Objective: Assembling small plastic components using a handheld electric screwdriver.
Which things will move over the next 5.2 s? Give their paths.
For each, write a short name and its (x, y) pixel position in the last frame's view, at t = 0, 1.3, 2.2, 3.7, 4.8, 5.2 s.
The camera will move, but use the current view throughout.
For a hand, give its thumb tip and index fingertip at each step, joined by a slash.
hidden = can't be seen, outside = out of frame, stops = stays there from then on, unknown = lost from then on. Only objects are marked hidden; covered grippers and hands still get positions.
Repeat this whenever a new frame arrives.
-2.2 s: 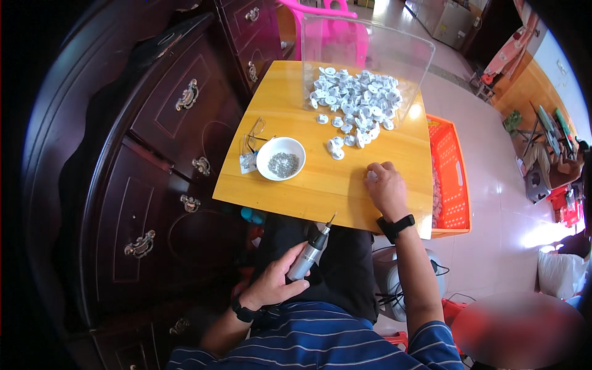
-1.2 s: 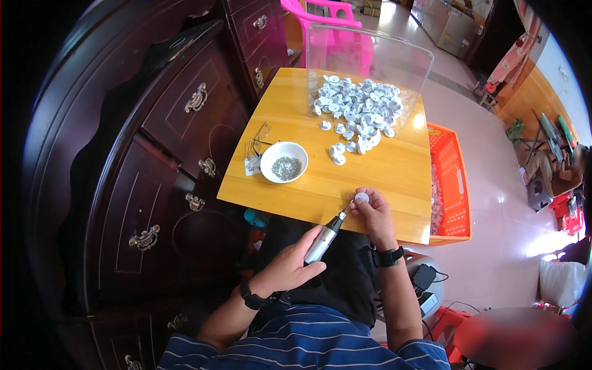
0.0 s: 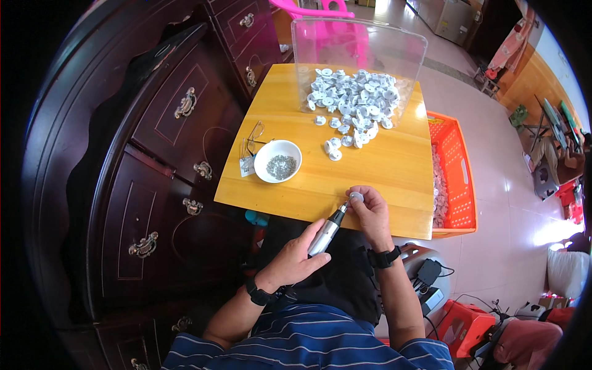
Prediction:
silver electric screwdriver: (326, 235) (326, 236) (287, 249) (285, 253) (303, 242) (302, 241)
small white round plastic part: (356, 198) (354, 201) hidden (371, 189) stops
left hand: (328, 257)/(323, 219) (325, 256)/(323, 224) (288, 274)/(281, 238) (287, 275)/(281, 243) (304, 266)/(301, 230) (305, 265)/(300, 230)
right hand: (352, 197)/(350, 190) (350, 200)/(347, 195) (361, 172)/(363, 160) (290, 152)/(292, 158) (329, 196)/(325, 196) (328, 195)/(326, 194)

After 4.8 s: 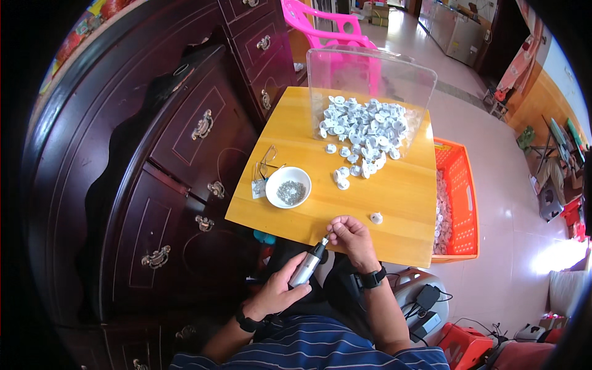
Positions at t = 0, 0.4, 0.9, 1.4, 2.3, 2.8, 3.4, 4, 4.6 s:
silver electric screwdriver: (308, 265) (307, 264) (310, 264) (312, 265) (312, 267) (316, 266) (319, 266) (329, 262) (333, 259)
small white round plastic part: (376, 218) (376, 218) (376, 218) (376, 218) (376, 218) (376, 218) (377, 218) (369, 223) (364, 224)
left hand: (308, 287)/(307, 254) (309, 287)/(307, 254) (310, 287)/(309, 256) (311, 287)/(312, 256) (312, 288)/(314, 257) (314, 290)/(317, 258) (319, 288)/(319, 255) (328, 284)/(326, 250) (334, 282)/(331, 246)
right hand: (336, 223)/(332, 222) (335, 222)/(333, 221) (336, 224)/(336, 220) (339, 224)/(338, 220) (340, 226)/(339, 222) (344, 227)/(342, 220) (383, 216)/(388, 208) (368, 223)/(367, 216) (362, 225)/(362, 216)

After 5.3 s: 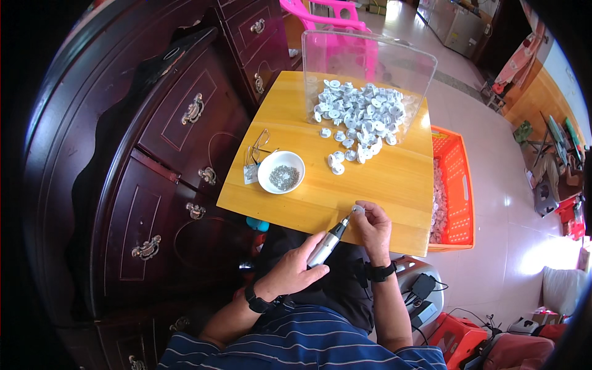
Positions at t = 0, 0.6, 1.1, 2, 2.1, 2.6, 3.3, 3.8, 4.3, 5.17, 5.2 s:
silver electric screwdriver: (327, 246) (326, 246) (325, 245) (325, 245) (325, 246) (308, 251) (297, 258) (296, 259) (294, 261) (293, 274) (293, 274)
small white round plastic part: (358, 211) (357, 211) (356, 212) (355, 212) (359, 210) (404, 204) (410, 209) stops
pile of white plastic parts: (359, 115) (359, 115) (359, 115) (359, 115) (359, 115) (359, 115) (358, 114) (352, 118) (353, 123) (357, 130) (355, 130)
right hand: (356, 211)/(357, 203) (354, 212)/(355, 205) (353, 215)/(354, 208) (352, 214)/(353, 207) (357, 211)/(356, 203) (402, 208)/(407, 199) (367, 142)/(380, 130) (375, 123)/(384, 108) (375, 132)/(387, 120) (368, 168)/(381, 158) (366, 170)/(379, 159)

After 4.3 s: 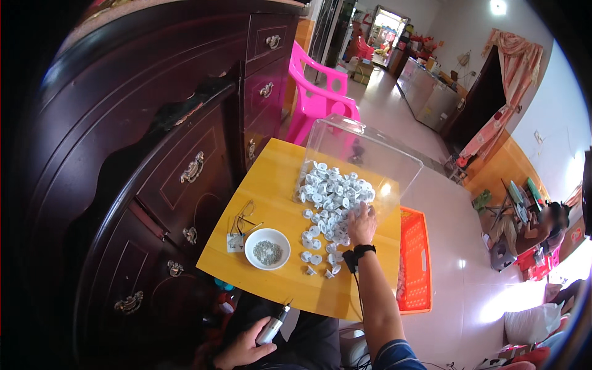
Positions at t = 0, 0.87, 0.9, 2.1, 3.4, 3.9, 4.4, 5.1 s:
silver electric screwdriver: (272, 327) (272, 339) (272, 339) (256, 343) (285, 340) (288, 343) (286, 344) (284, 337)
pile of white plastic parts: (333, 203) (337, 213) (336, 213) (335, 219) stops
left hand: (276, 347)/(271, 319) (274, 359)/(270, 331) (275, 359)/(270, 331) (261, 361)/(254, 333) (284, 360)/(283, 329) (287, 365)/(286, 333) (283, 363)/(288, 337) (286, 358)/(286, 328)
right hand: (351, 213)/(363, 203) (342, 247)/(354, 238) (340, 248)/(352, 239) (273, 241)/(274, 238) (322, 305)/(320, 303) (320, 309)/(319, 306) (316, 313)/(314, 310) (319, 304)/(319, 292)

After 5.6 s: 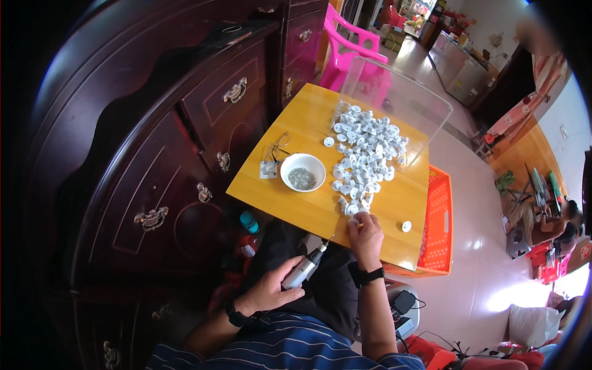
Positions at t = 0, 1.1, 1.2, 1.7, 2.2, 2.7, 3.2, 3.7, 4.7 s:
silver electric screwdriver: (303, 269) (324, 260) (324, 260) (324, 259) (323, 259) (323, 258) (318, 258) (312, 260) (298, 261)
small white round plastic part: (354, 221) (355, 228) (354, 228) (353, 229) (351, 231) (350, 231) (379, 232) (400, 214) (400, 214)
left hand: (304, 292)/(304, 259) (324, 281)/(323, 251) (324, 281)/(323, 249) (325, 280)/(324, 248) (323, 278)/(323, 250) (322, 276)/(326, 251) (317, 279)/(319, 251) (312, 282)/(313, 253) (299, 282)/(300, 255)
right hand: (352, 222)/(358, 214) (353, 227)/(352, 222) (353, 228)/(352, 222) (351, 228)/(350, 224) (350, 231)/(348, 225) (348, 232)/(347, 226) (378, 236)/(379, 226) (364, 205)/(365, 199) (297, 172)/(300, 171)

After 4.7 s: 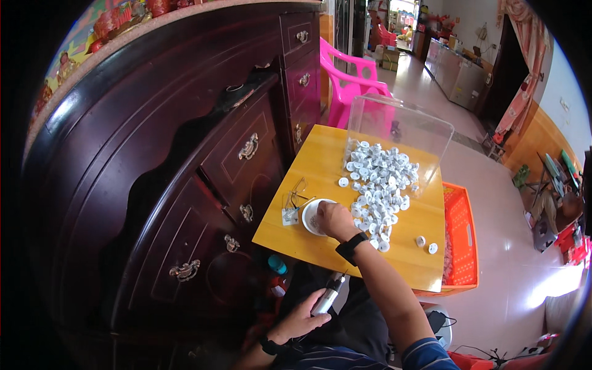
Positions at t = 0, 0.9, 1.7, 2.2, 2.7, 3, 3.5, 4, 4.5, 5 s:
silver electric screwdriver: (327, 298) (332, 296) (345, 300) (346, 300) (343, 297) (344, 297) (349, 298) stops
small white round plastic part: (384, 246) (384, 246) (384, 246) (384, 246) (384, 246) (384, 245) (380, 262) (378, 263) stops
left hand: (330, 318)/(329, 292) (334, 318)/(333, 288) (346, 322)/(343, 292) (344, 322)/(347, 295) (342, 316)/(344, 287) (346, 318)/(344, 291) (351, 317)/(348, 289) (354, 314)/(351, 285) stops
right hand: (318, 215)/(321, 214) (376, 255)/(377, 253) (374, 264)/(373, 261) (374, 266)/(372, 261) (386, 246)/(393, 237) (382, 246)/(386, 240) (377, 263)/(377, 258) (375, 262)/(375, 259) stops

